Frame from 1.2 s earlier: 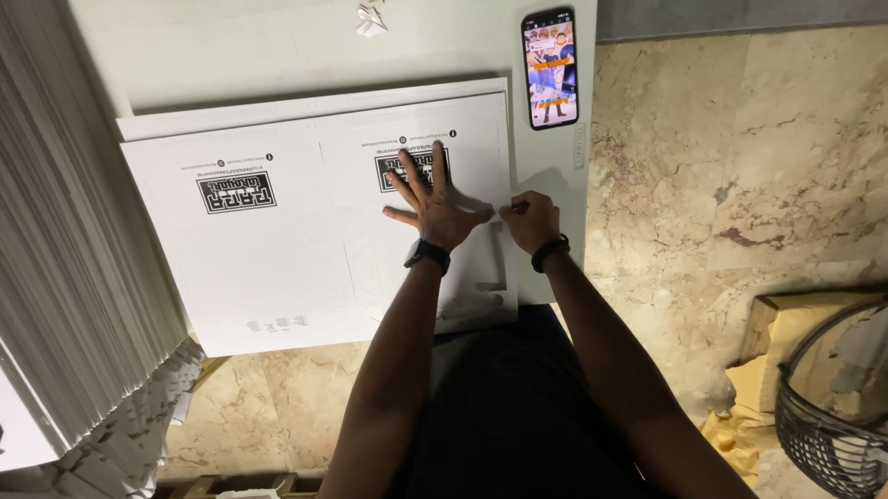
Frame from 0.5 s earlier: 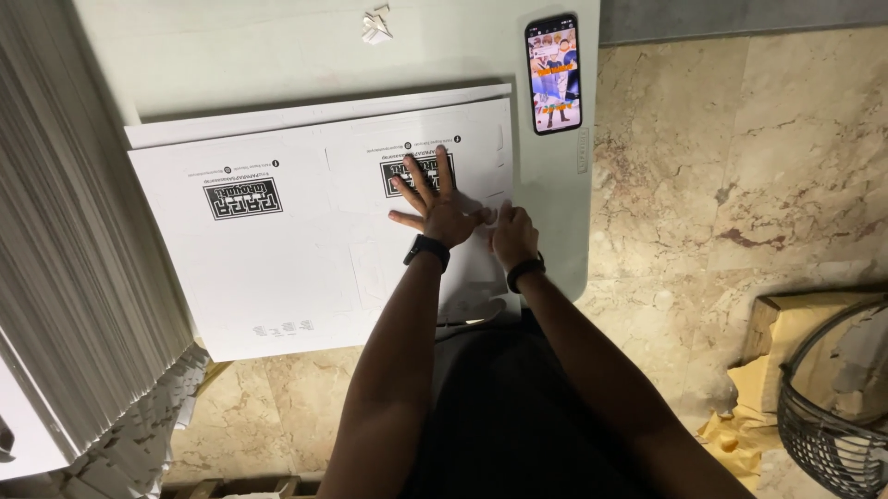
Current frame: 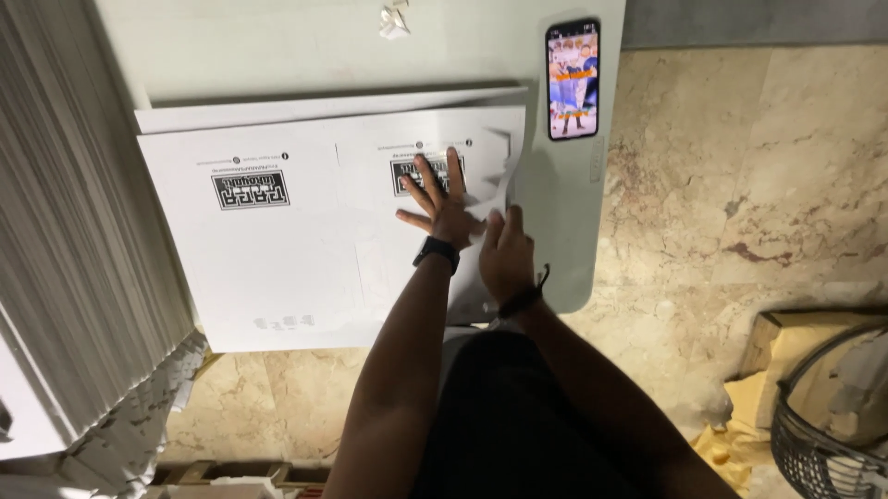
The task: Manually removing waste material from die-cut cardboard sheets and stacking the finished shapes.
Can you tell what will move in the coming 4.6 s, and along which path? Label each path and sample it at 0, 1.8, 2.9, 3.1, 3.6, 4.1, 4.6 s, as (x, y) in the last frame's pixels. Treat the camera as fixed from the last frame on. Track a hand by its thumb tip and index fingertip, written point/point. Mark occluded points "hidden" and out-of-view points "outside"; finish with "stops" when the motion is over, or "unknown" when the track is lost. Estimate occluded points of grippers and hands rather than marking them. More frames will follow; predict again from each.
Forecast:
bunch of printed die-cut cardboard sheets: (337, 229) (324, 221) (322, 224) (322, 229) (319, 234) (305, 224) (309, 240)
left hand: (479, 215)/(447, 145) (419, 144)/(374, 99) (346, 167)/(327, 156) (340, 185)/(319, 162) (330, 188)/(319, 176) (304, 180)/(299, 180) (328, 191)/(323, 179)
right hand: (498, 203)/(502, 207) (433, 146)/(456, 152) (345, 169)/(353, 197) (357, 177)/(352, 197) (344, 213)/(363, 233) (343, 208)/(374, 214) (360, 194)/(376, 219)

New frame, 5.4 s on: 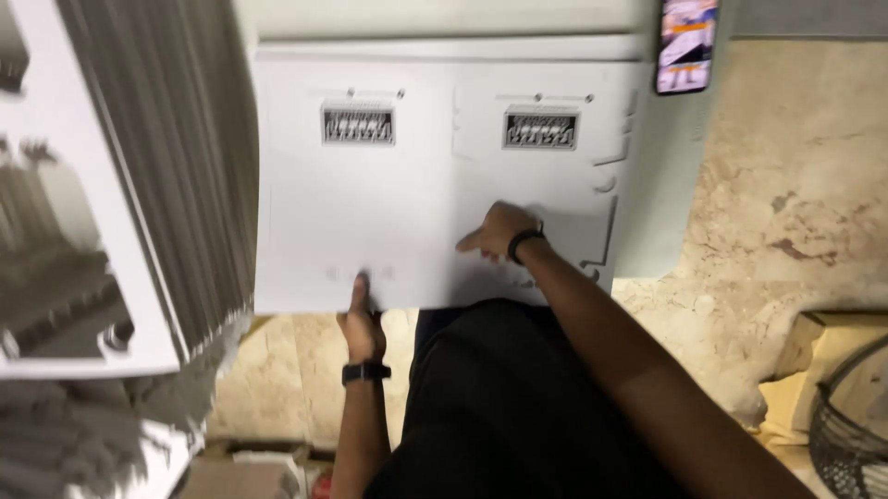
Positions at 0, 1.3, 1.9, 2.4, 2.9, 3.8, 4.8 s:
bunch of printed die-cut cardboard sheets: (444, 183) (452, 192) (452, 192) (448, 198) (447, 195) (421, 188) (403, 201)
left hand: (360, 276)/(357, 293) (483, 268)/(450, 282) (458, 287)/(464, 324) (426, 293)/(441, 310) (379, 282)/(383, 304) (358, 292)/(362, 305) (348, 292)/(317, 301)
right hand: (457, 248)/(481, 255) (462, 281)/(487, 290) (480, 271)/(489, 276) (490, 251)/(505, 261) (391, 297)/(341, 240) (356, 294)/(325, 228) (304, 298)/(292, 229)

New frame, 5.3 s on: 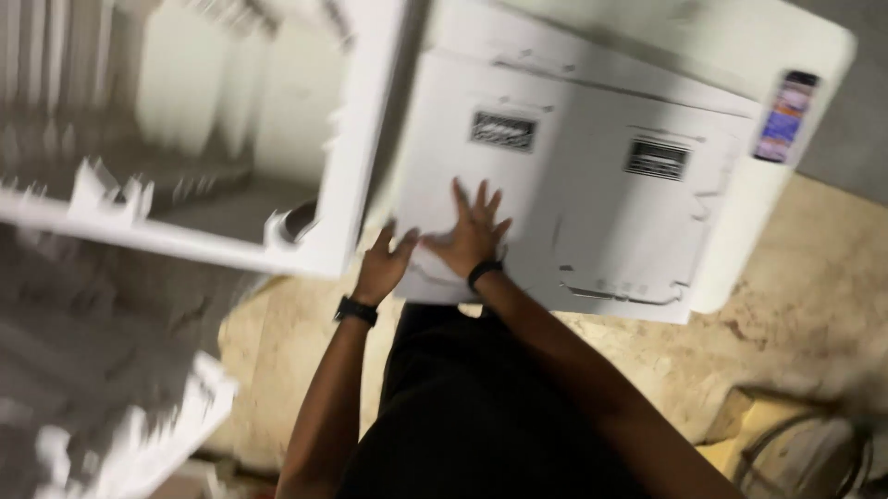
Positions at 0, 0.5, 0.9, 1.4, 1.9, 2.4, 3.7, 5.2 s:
bunch of printed die-cut cardboard sheets: (562, 201) (555, 197) (562, 194) (564, 204) (581, 202) (556, 211) (550, 206) (601, 215)
left hand: (414, 234)/(401, 236) (421, 241)/(392, 239) (428, 246)/(402, 249) (532, 285)/(560, 234) (532, 286)/(571, 223) (527, 279)/(563, 222) (407, 175)/(382, 159) (458, 160)/(440, 146)
right hand: (421, 241)/(456, 180) (426, 246)/(469, 180) (439, 245)/(466, 186) (563, 298)/(549, 308) (572, 293)/(544, 296) (538, 297)/(514, 296) (538, 330)/(535, 343) (477, 150)/(475, 165)

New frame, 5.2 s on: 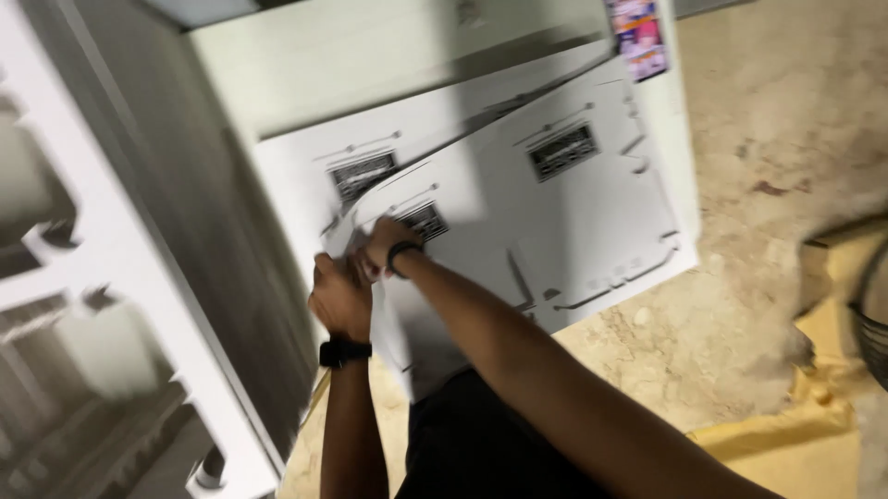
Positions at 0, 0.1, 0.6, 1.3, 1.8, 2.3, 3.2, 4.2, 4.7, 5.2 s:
bunch of printed die-cut cardboard sheets: (513, 229) (500, 228) (497, 225) (497, 227) (498, 224) (497, 234) (492, 229) stops
left hand: (354, 263)/(330, 262) (341, 255)/(320, 263) (356, 304)/(348, 294) (371, 308)/(347, 297) (369, 314)/(349, 301) (357, 311)/(345, 313) (356, 301)/(350, 291) (383, 311)/(359, 294) (363, 305)/(348, 308) (442, 180)/(383, 185)
right hand: (361, 248)/(371, 257) (347, 257)/(366, 268) (370, 304)/(385, 317) (377, 325)/(391, 323) (370, 306)/(386, 317) (370, 304)/(388, 315) (361, 303)/(383, 312) (396, 321)/(398, 315) (427, 205)/(421, 203) (440, 159)/(444, 120)

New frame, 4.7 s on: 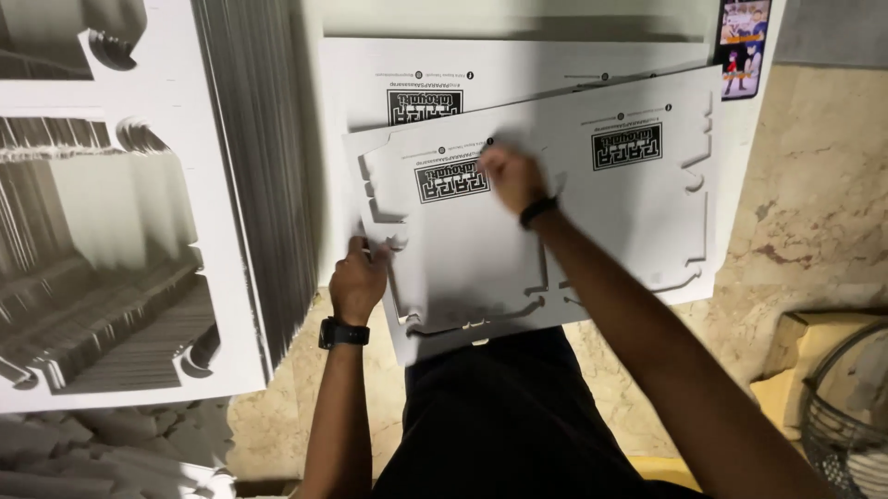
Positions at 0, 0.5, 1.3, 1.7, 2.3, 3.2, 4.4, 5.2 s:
bunch of printed die-cut cardboard sheets: (538, 215) (532, 211) (554, 210) (558, 207) (547, 219) (550, 203) (551, 211) (559, 231)
left hand: (389, 248)/(371, 247) (504, 148)/(445, 134) (518, 137)/(449, 131) (522, 131)/(456, 126) (512, 141)/(441, 131) (506, 146)/(439, 136) (528, 181)/(466, 146) (529, 165)/(480, 146)
right hand: (480, 168)/(476, 164) (506, 126)/(522, 87) (511, 117)/(517, 102) (516, 114)/(512, 104) (499, 152)/(501, 131) (456, 125)/(455, 113) (539, 136)/(552, 89) (571, 197)/(575, 174)

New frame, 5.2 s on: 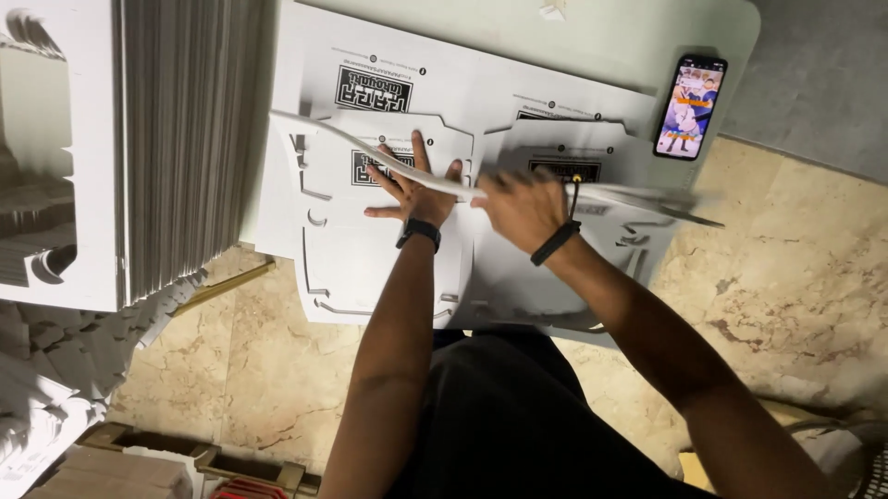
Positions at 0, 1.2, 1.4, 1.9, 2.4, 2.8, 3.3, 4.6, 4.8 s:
bunch of printed die-cut cardboard sheets: (469, 236) (488, 230) (476, 234) (452, 253) (471, 221) (465, 224) (476, 209) (427, 261) (459, 236)
bunch of white cut-out box blanks: hidden hidden hidden hidden hidden hidden (389, 198) outside outside
left hand: (458, 168)/(416, 138) (465, 223)/(416, 162) (463, 223)/(412, 162) (415, 202)/(396, 165) (313, 299)/(286, 299) (300, 327)/(292, 329) (324, 317)/(325, 313) outside outside
right hand: (480, 204)/(487, 181) (627, 281)/(631, 287) (551, 312)/(574, 332) (614, 401)/(646, 376) (614, 265)/(628, 259) (425, 319)/(422, 271) (411, 317)/(399, 296) (415, 299)/(393, 283) (406, 308)/(397, 292)

